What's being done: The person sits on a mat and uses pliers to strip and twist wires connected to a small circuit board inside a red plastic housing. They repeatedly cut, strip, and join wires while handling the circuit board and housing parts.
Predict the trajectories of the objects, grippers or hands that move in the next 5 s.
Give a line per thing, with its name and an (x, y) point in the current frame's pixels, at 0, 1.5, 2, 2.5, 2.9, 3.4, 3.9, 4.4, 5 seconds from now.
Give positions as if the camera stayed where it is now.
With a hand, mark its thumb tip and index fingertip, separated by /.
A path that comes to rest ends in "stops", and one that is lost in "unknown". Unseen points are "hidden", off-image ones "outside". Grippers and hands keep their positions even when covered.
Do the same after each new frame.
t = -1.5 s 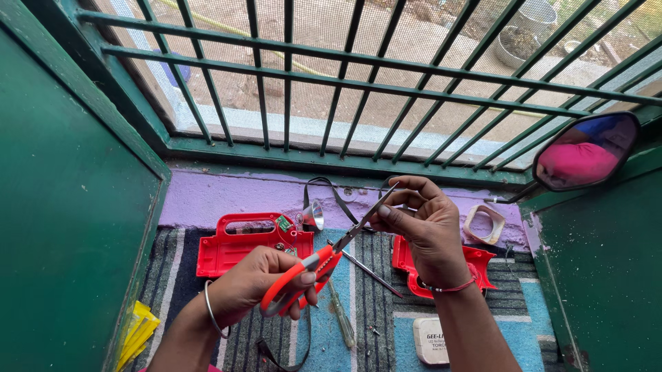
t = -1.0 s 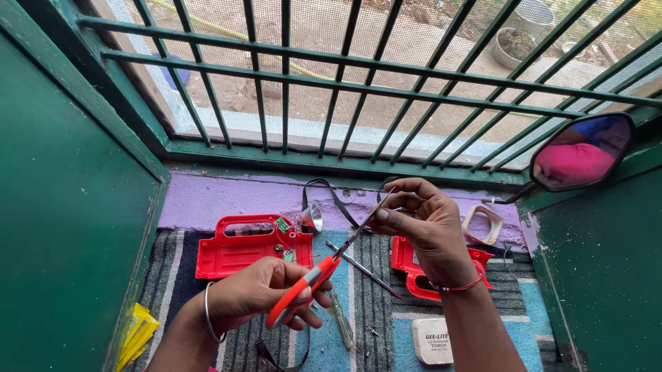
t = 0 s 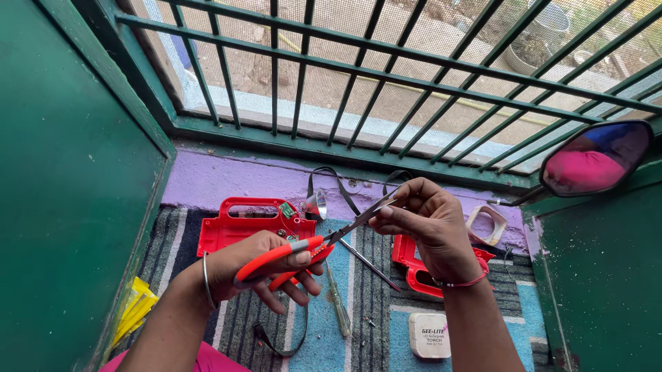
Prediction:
orange-handled scissors: (323, 242) (333, 245) (338, 242) (337, 242) (334, 244) (334, 247) stops
left hand: (307, 256)/(315, 273) (323, 267)/(331, 265) (335, 267)/(339, 267) (331, 257)/(337, 280) (328, 258)/(334, 288) (332, 260)/(340, 284) (331, 254)/(341, 288) (331, 258)/(338, 298) (329, 270)/(342, 293)
right hand: (390, 208)/(395, 199) (385, 196)/(387, 180) (383, 195)/(389, 175) (388, 194)/(393, 174) (385, 194)/(390, 176) (383, 196)/(385, 177) (381, 195)/(387, 175) (381, 195)/(385, 175) (380, 197)/(382, 174)

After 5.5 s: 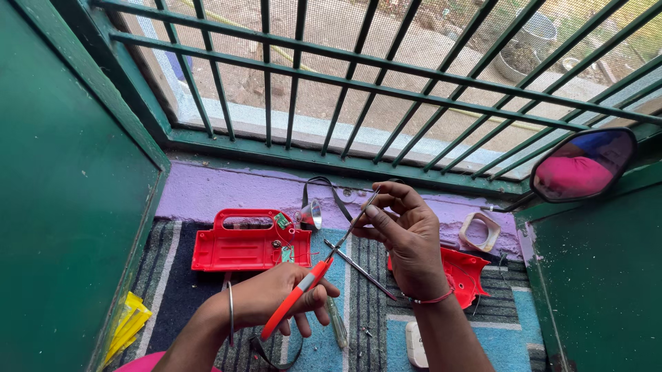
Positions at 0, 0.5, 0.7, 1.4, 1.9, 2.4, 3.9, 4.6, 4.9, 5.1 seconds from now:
orange-handled scissors: (325, 262) (325, 262) (324, 262) (326, 267) (377, 286) (372, 305) (326, 261) (331, 266) stops
left hand: (328, 289)/(331, 291) (323, 276)/(332, 296) (322, 274)/(332, 303) (325, 285)/(330, 320) (367, 331)/(361, 323) (236, 247)/(235, 236) (285, 234)/(267, 217) stops
right hand: (371, 209)/(373, 187) (375, 208)/(376, 189) (374, 208)/(377, 190) (373, 210)/(372, 180) (372, 232)/(372, 218) (389, 254)/(383, 264) (314, 297)/(336, 256) (332, 290)/(337, 262) stops

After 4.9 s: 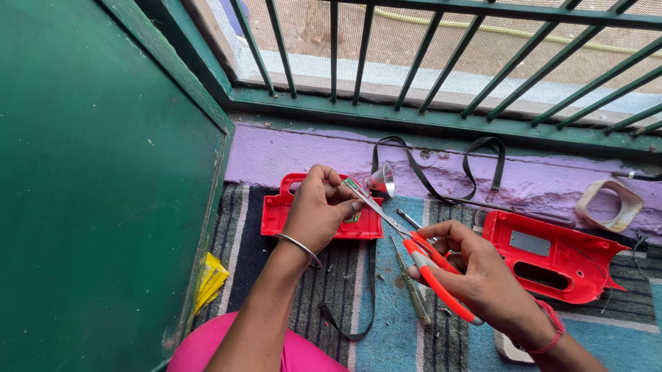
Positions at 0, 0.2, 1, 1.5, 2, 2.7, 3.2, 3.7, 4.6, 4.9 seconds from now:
orange-handled scissors: (408, 240) (408, 239) (404, 234) (404, 233) (404, 234) (400, 239) (410, 226) (411, 238) stops
left hand: (357, 202)/(339, 185) (358, 200)/(340, 184) (359, 202)/(339, 181) (359, 201)/(340, 181) (359, 202)/(343, 178) (357, 198)/(353, 193) (346, 209)/(354, 192) (360, 196)/(360, 188) (360, 200)/(357, 199) (358, 201)/(356, 199)
right hand: (409, 269)/(417, 239) (409, 270)/(414, 236) (404, 274)/(424, 235) (403, 273)/(421, 229) (412, 267)/(419, 229) (405, 261)/(407, 237) (413, 260)/(434, 220) (413, 263)/(420, 237) (402, 266)/(416, 240) (406, 269)/(411, 245)

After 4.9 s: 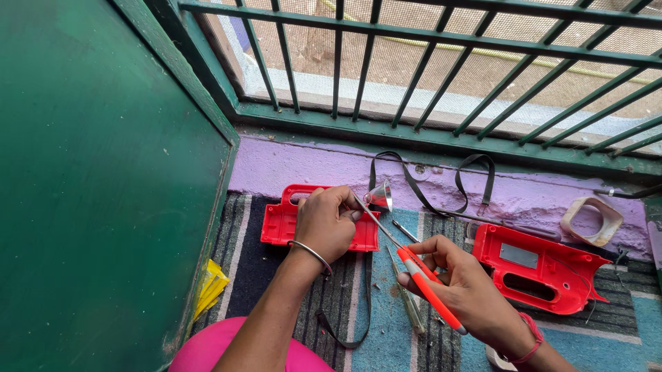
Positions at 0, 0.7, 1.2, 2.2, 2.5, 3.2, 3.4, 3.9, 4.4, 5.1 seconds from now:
orange-handled scissors: (403, 252) (440, 223) (450, 212) (409, 249) (392, 252) (390, 250) (392, 253) stops
left hand: (357, 213)/(356, 212) (368, 220)/(365, 220) (331, 209)/(333, 198) (352, 223)/(352, 215) (355, 223)/(357, 218) (355, 221)/(358, 217) (357, 221)/(359, 216) (350, 224)/(353, 218) (353, 225)/(356, 219) (357, 222)/(358, 215)
right hand: (402, 278)/(407, 256) (437, 246)/(457, 225) (450, 221)/(446, 213) (402, 280)/(419, 249) (385, 287)/(411, 245) (382, 283)/(406, 243) (384, 279)/(403, 246) (388, 278)/(406, 247) (383, 290)/(412, 241) (388, 283)/(398, 248)

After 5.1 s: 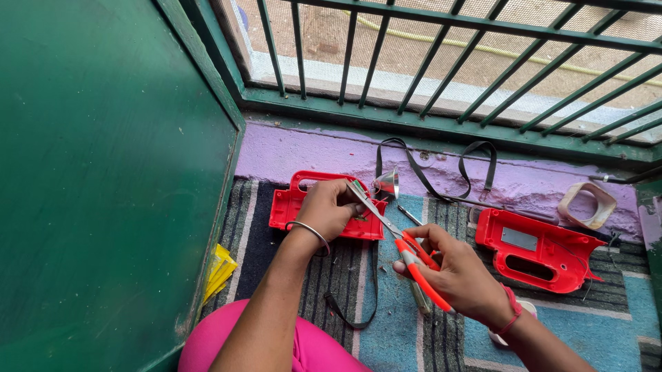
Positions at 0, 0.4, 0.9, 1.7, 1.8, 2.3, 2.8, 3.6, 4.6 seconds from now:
orange-handled scissors: (401, 238) (405, 238) (414, 230) (400, 236) stops
right hand: (395, 266)/(404, 232) (402, 267)/(402, 241) (417, 262)/(431, 227) (395, 270)/(414, 225) (395, 270)/(414, 226) (396, 267)/(411, 223) stops

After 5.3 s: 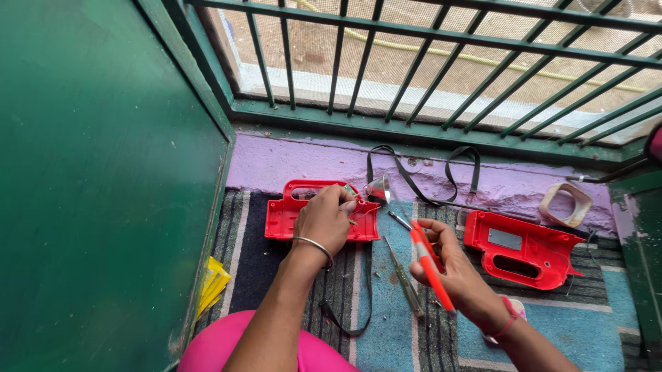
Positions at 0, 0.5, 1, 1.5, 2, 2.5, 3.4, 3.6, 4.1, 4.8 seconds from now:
orange-handled scissors: (417, 236) (423, 252) stops
left hand: (352, 202)/(349, 202) (357, 208)/(355, 208) (357, 206)/(354, 206) (346, 217)/(346, 208) (355, 213)/(357, 207) (355, 214)/(350, 207) (360, 223)/(362, 212) (362, 218)/(361, 210) (364, 214)/(362, 208) (360, 221)/(359, 210)
right hand: (410, 264)/(417, 221) (378, 229)/(378, 210) (365, 211)/(371, 206) (394, 191)/(396, 188) (368, 218)/(375, 214) (387, 211)/(393, 211) (370, 218)/(378, 217) (372, 220)/(379, 218) (376, 216)/(375, 209) (386, 217)/(384, 214)

